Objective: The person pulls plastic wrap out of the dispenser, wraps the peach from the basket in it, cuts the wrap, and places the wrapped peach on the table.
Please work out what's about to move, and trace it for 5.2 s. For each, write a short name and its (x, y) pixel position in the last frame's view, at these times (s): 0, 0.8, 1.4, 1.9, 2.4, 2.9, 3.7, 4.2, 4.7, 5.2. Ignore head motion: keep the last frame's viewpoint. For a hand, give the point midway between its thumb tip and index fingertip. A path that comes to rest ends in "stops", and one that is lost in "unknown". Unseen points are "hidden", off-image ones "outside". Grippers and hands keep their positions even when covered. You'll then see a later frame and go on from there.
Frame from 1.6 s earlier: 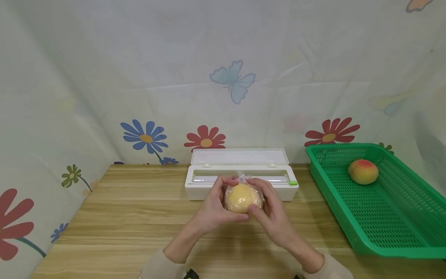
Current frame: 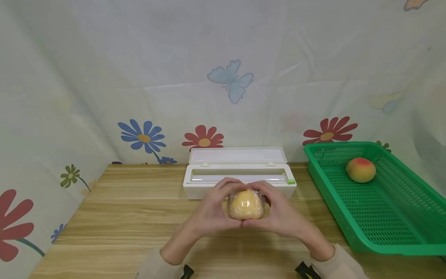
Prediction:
plastic-wrapped peach: (246, 205) (247, 198) (237, 192) (231, 190) (171, 170) (137, 183) (137, 187) (135, 188) (107, 225) (107, 225)
left hand: (250, 203) (252, 200) (242, 189) (239, 188) (185, 167) (147, 179) (148, 182) (148, 180) (147, 177) (164, 173)
right hand: (245, 204) (250, 189) (251, 186) (249, 188) (260, 183) (265, 180) (264, 181) (266, 180) (269, 180) (274, 179)

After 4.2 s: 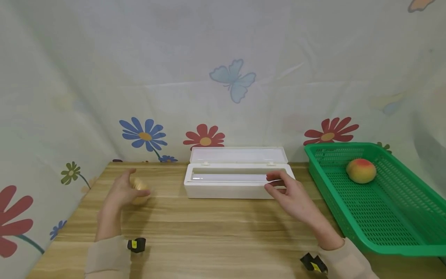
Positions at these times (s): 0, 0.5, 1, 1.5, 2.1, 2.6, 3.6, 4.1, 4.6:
plastic-wrapped peach: (139, 186) (111, 223) stops
clear plastic wrap sheet: hidden hidden hidden hidden (239, 179) (239, 180) (240, 177) (240, 174) (240, 170)
left hand: (149, 178) (148, 175) (165, 171) (195, 173) (205, 179) (205, 181) (204, 177) (202, 170) (201, 166)
right hand: (267, 180) (269, 180) (275, 178) (276, 180) (279, 181) (279, 182) (282, 176) (283, 169) (285, 167)

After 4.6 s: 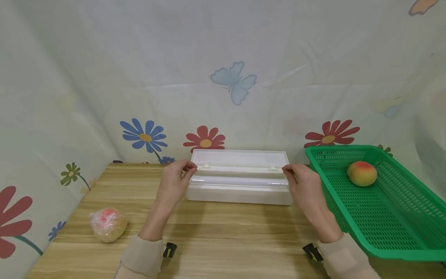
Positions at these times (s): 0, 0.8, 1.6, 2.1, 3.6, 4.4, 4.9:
clear plastic wrap sheet: (240, 172) (240, 171) (240, 172) (241, 174) (243, 179) (244, 183) (244, 184)
left hand: (201, 168) (199, 165) (197, 167) (196, 168) (192, 174) (190, 178) (189, 179)
right hand: (286, 169) (290, 166) (292, 170) (294, 173) (303, 180) (307, 182) (310, 183)

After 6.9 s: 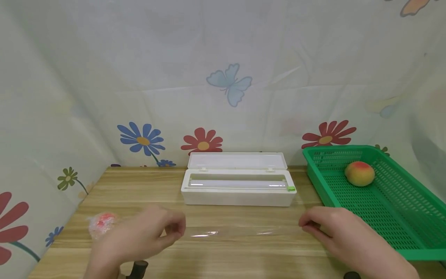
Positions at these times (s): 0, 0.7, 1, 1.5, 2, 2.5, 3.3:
clear plastic wrap sheet: (240, 212) (241, 222) (240, 224) (241, 226) (241, 228) (241, 229) (240, 220)
left hand: (188, 235) (193, 248) (192, 251) (191, 257) (192, 255) (194, 256) (196, 198)
right hand: (302, 227) (298, 254) (301, 256) (300, 265) (299, 270) (301, 275) (294, 244)

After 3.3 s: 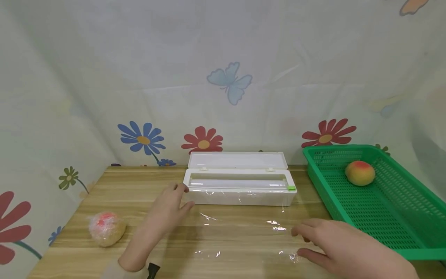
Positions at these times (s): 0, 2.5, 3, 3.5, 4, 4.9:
yellow and red peach: (360, 174) (358, 176) (355, 170) (336, 159) (308, 161) (247, 200)
left hand: (196, 197) (198, 183) (198, 183) (197, 184) (196, 184) (202, 180)
right hand: (295, 243) (356, 171) (353, 164) (334, 154) (305, 159) (245, 197)

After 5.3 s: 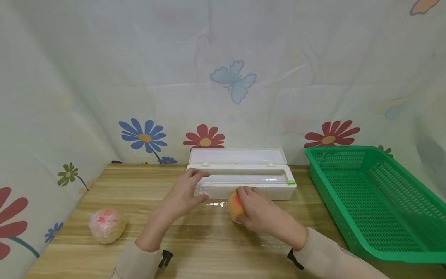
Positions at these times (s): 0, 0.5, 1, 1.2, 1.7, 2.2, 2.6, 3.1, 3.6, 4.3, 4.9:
yellow and red peach: (239, 207) (240, 209) (240, 209) (240, 209) (240, 209) (239, 210) (237, 205) (237, 200) (237, 198) (237, 195) (235, 193)
clear plastic wrap sheet: (224, 219) (224, 219) (238, 227) (239, 227) (241, 226) (240, 217) (240, 209) (240, 202) (241, 200) (241, 197) (238, 194)
left hand: (213, 186) (219, 221) (222, 234) (222, 236) (222, 230) (223, 216) (226, 204) (230, 194) (234, 193) (230, 187) (229, 182)
right hand: (239, 203) (239, 206) (258, 231) (256, 238) (256, 233) (259, 223) (257, 209) (258, 197) (258, 192) (251, 193) (240, 195)

